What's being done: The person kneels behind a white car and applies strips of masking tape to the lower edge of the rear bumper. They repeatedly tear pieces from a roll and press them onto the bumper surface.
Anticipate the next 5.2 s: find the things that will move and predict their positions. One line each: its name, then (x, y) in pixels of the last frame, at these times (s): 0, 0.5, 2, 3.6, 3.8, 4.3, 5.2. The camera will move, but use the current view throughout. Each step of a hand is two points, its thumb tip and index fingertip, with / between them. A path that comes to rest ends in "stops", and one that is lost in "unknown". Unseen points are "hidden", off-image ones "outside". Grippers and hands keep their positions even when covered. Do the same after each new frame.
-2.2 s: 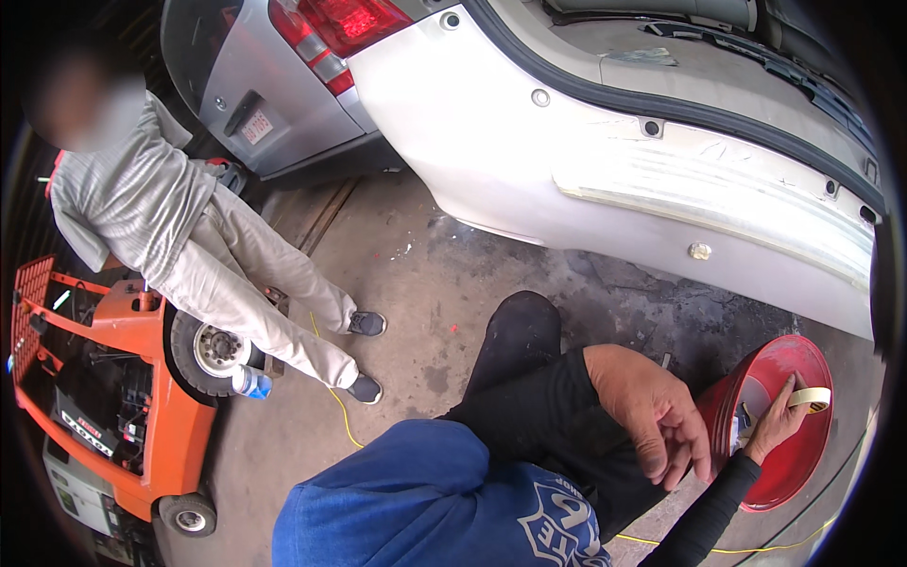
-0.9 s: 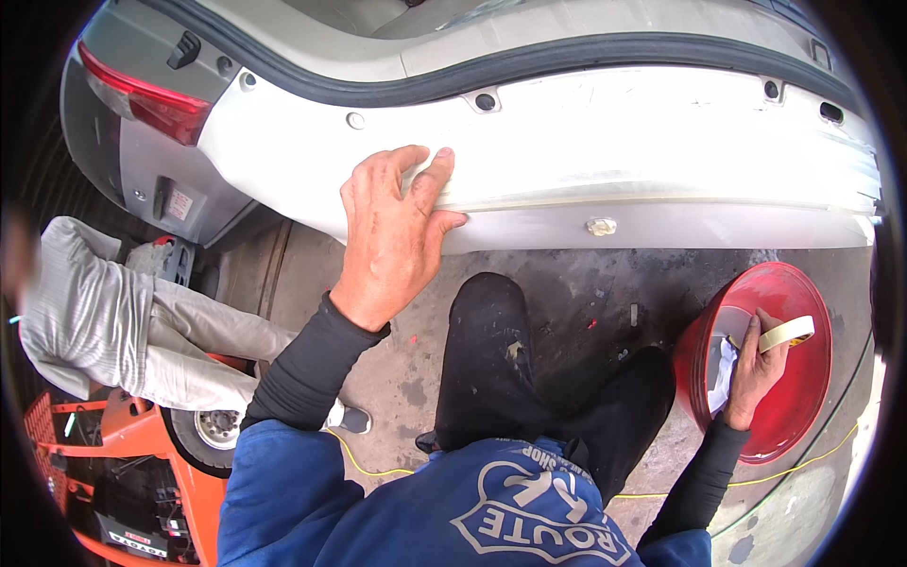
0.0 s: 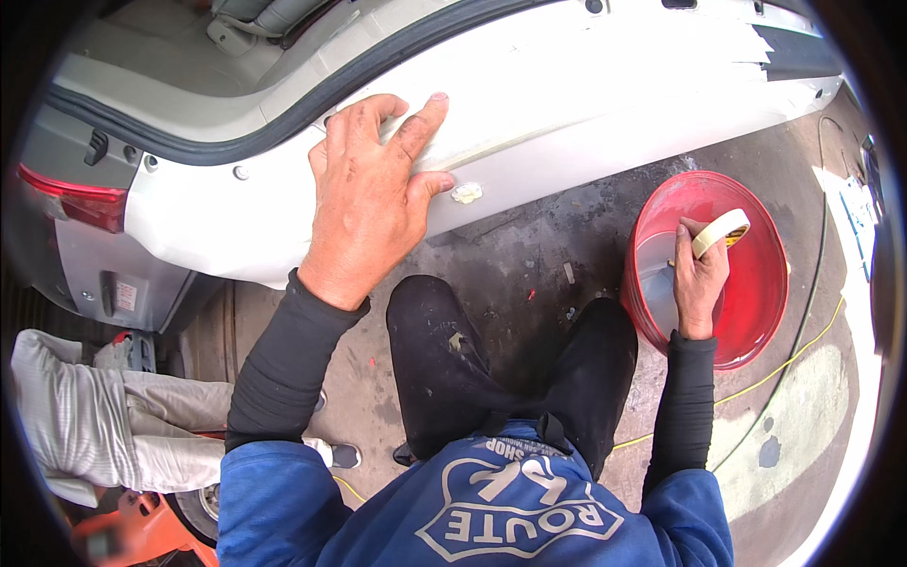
roll of masking tape: (721, 232) (653, 102) (629, 92) (724, 284) (723, 272) stops
left hand: (440, 180)/(445, 104) (471, 173)/(437, 86) (360, 218)/(334, 162) (469, 271)/(473, 246) (566, 198)/(555, 129) (280, 230)/(272, 185) (244, 221)/(258, 164)
right hand: (680, 232)/(682, 225) (580, 143)/(592, 79) (583, 130)/(555, 81) (693, 284)/(700, 272) (692, 279)/(697, 270) stops

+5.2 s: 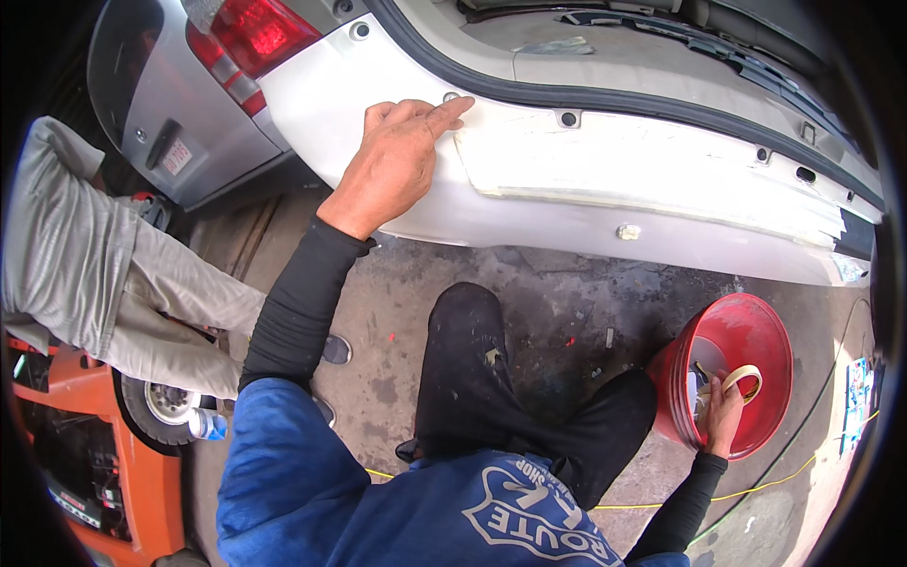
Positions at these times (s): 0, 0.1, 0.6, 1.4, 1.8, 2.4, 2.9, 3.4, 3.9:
roll of masking tape: (741, 384) (741, 384) (744, 383) (742, 384) (742, 384) (807, 226) (697, 37) (702, 52) (706, 69)
left hand: (418, 142)/(468, 103) (422, 145)/(472, 109) (372, 168)/(378, 125) (447, 191)/(412, 140) (444, 201)/(420, 156) (475, 316)/(474, 284) (475, 303)/(473, 280) (461, 311)/(451, 284) (456, 318)/(458, 318)
right hand: (718, 379)/(720, 376) (718, 379)/(720, 376) (719, 378)/(721, 374) (718, 378)/(720, 374) (717, 376)/(720, 372) (785, 260)/(796, 259) (677, 55)/(683, 45) (809, 218)/(804, 215) (680, 359)/(696, 362)

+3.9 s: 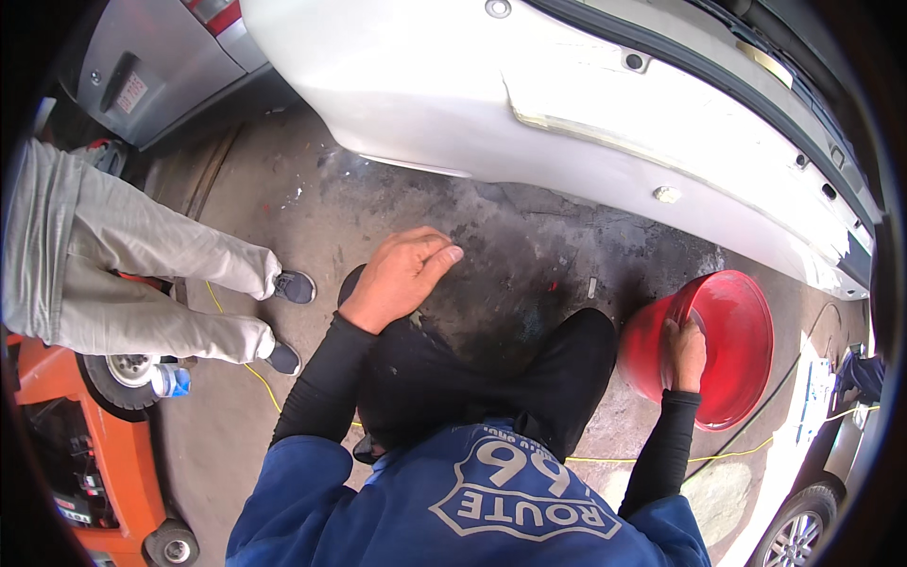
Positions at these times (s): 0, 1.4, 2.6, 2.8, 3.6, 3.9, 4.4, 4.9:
roll of masking tape: (765, 62) (765, 62) (765, 62) (765, 62) (523, 297) (476, 267) (465, 247) (461, 233)
red plastic bucket: (704, 350) (609, 365) (511, 359) stops
left hand: (453, 261)/(452, 259) (496, 320)/(511, 319) (519, 293)/(529, 303) (526, 293)/(534, 301) (474, 281)/(496, 256) (436, 265)/(445, 245) (425, 241)/(426, 231) (414, 221)/(416, 215)
right hand: (668, 322)/(682, 327) (526, 383)/(531, 389) (803, 135)/(819, 110) (802, 106)/(801, 89) (480, 300)/(489, 303) (428, 278)/(438, 273) (413, 259)/(423, 252) (410, 245)/(422, 245)

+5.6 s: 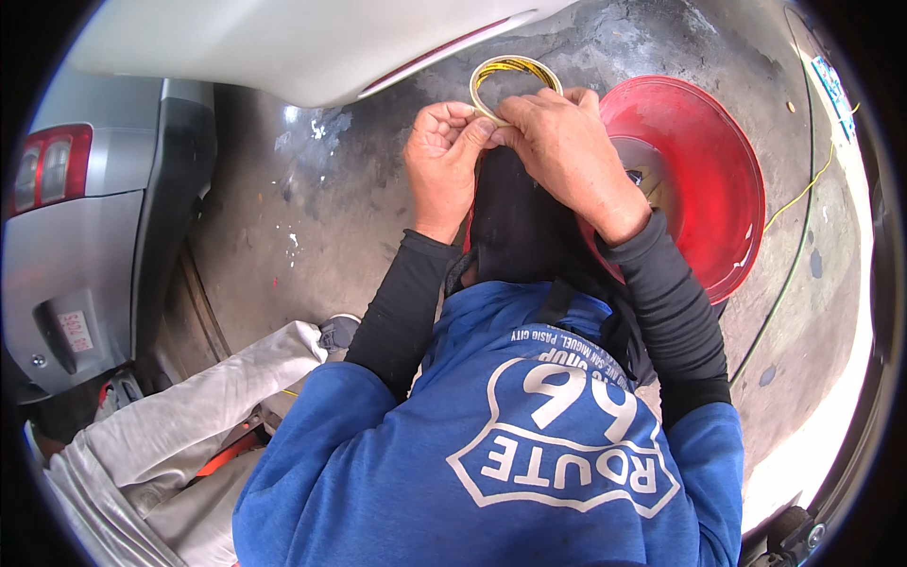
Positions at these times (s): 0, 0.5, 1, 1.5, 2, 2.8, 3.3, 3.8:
roll of masking tape: (516, 89) (520, 79) (582, 57) (558, 17) stops
left hand: (485, 119)/(473, 111) (415, 93)/(412, 99) (371, 91)/(369, 99) (371, 87)/(370, 94) (368, 92)/(365, 96) (370, 87)/(371, 97) (403, 110)/(384, 103) (481, 55)/(456, 56)
right hand: (504, 129)/(512, 125) (522, 112)/(469, 83) (594, 60)/(518, 52) (581, 39)/(520, 10) (579, 51)/(526, 19) (571, 40)/(513, 7) stops

